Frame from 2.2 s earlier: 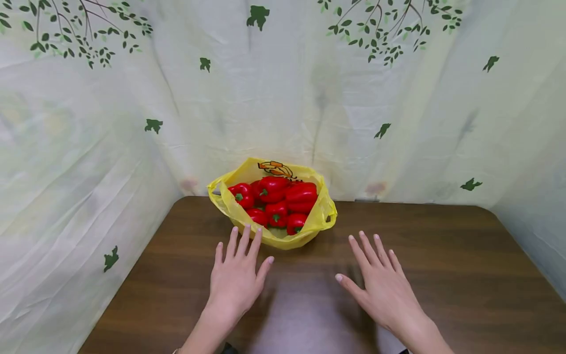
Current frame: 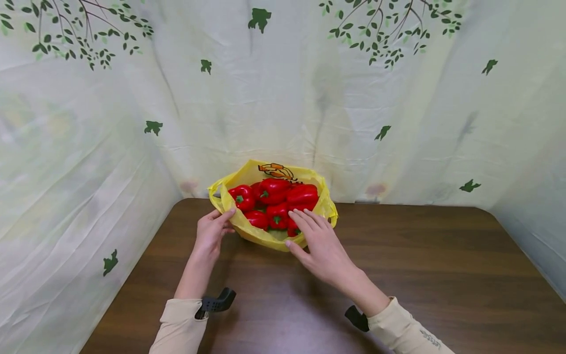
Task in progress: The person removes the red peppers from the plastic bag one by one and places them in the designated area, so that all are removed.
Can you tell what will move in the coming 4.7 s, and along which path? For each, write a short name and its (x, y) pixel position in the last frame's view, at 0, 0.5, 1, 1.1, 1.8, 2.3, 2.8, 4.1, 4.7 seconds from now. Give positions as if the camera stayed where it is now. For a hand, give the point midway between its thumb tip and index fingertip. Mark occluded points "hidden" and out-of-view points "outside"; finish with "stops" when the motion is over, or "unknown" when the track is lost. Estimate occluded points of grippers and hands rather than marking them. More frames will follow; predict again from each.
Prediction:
left hand: (226, 208) (224, 216) (222, 222) (221, 223) (218, 225) stops
right hand: (279, 229) (277, 223) (271, 220) (270, 219) (260, 210) (242, 202) (236, 199) (233, 200) (241, 199)

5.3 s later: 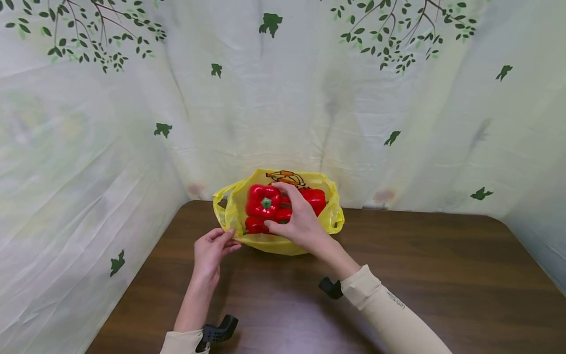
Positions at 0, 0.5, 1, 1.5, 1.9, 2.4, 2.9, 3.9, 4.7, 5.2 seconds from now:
red bell pepper: (264, 202) (287, 203) (323, 204) (363, 207) (370, 218) stops
right hand: (260, 205) (283, 206) (319, 205) (359, 208) (365, 218) (365, 216) (368, 216) (378, 207) (321, 208) (277, 209)

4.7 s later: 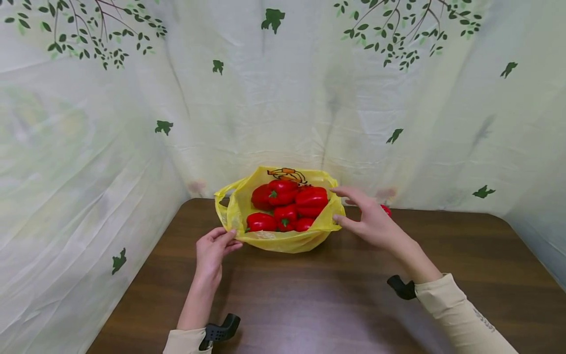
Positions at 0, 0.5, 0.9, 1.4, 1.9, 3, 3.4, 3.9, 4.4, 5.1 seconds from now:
red bell pepper: (262, 222) (262, 222) (262, 222) (262, 222) (257, 221) (260, 211) (265, 209) (277, 207) (306, 205) (368, 197)
right hand: (324, 206) (279, 207) (257, 210) (247, 217) (247, 222) (249, 210) (255, 207) (271, 205) (301, 204) (364, 197)

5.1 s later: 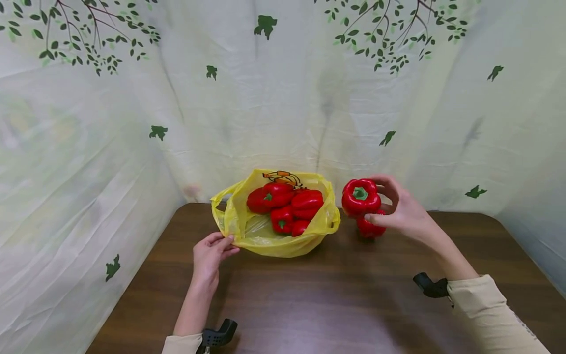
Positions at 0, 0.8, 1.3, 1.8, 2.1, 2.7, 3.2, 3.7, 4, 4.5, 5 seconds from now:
red bell pepper: (361, 199) (407, 206) (404, 222) (402, 226) stops
right hand: (357, 198) (401, 203) (399, 218) (396, 222) (394, 223) (394, 225) (404, 220) (373, 213) (339, 214) (292, 207) (292, 207)

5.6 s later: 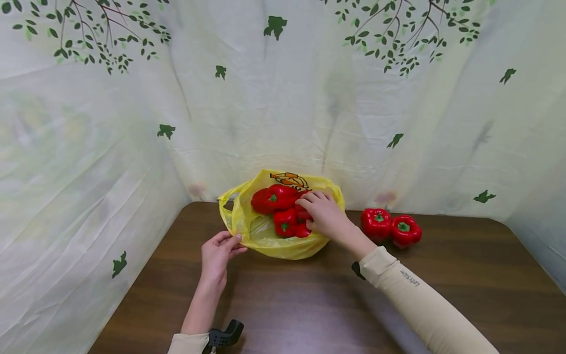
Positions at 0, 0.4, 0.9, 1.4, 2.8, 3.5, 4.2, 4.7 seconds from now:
red bell pepper: (307, 206) (303, 209) (307, 209) (329, 211) (457, 238) (452, 247) (451, 243) (451, 238)
right hand: (294, 211) (287, 215) (293, 210) (319, 204) (448, 225) (441, 236) (446, 243) (442, 236)

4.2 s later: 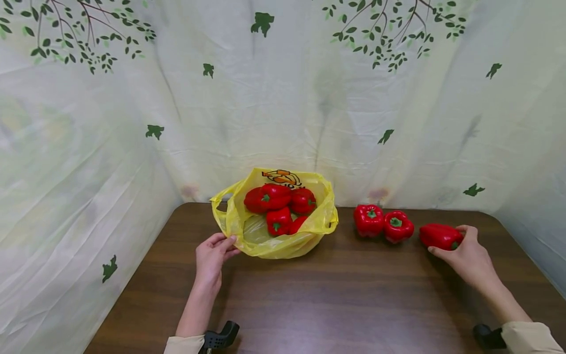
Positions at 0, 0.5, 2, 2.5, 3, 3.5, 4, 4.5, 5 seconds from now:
red bell pepper: (440, 237) (440, 232) (426, 230) stops
right hand: (436, 237) (433, 230) (422, 221) (383, 212) (331, 214) (291, 216) (270, 206) (262, 199) (262, 197)

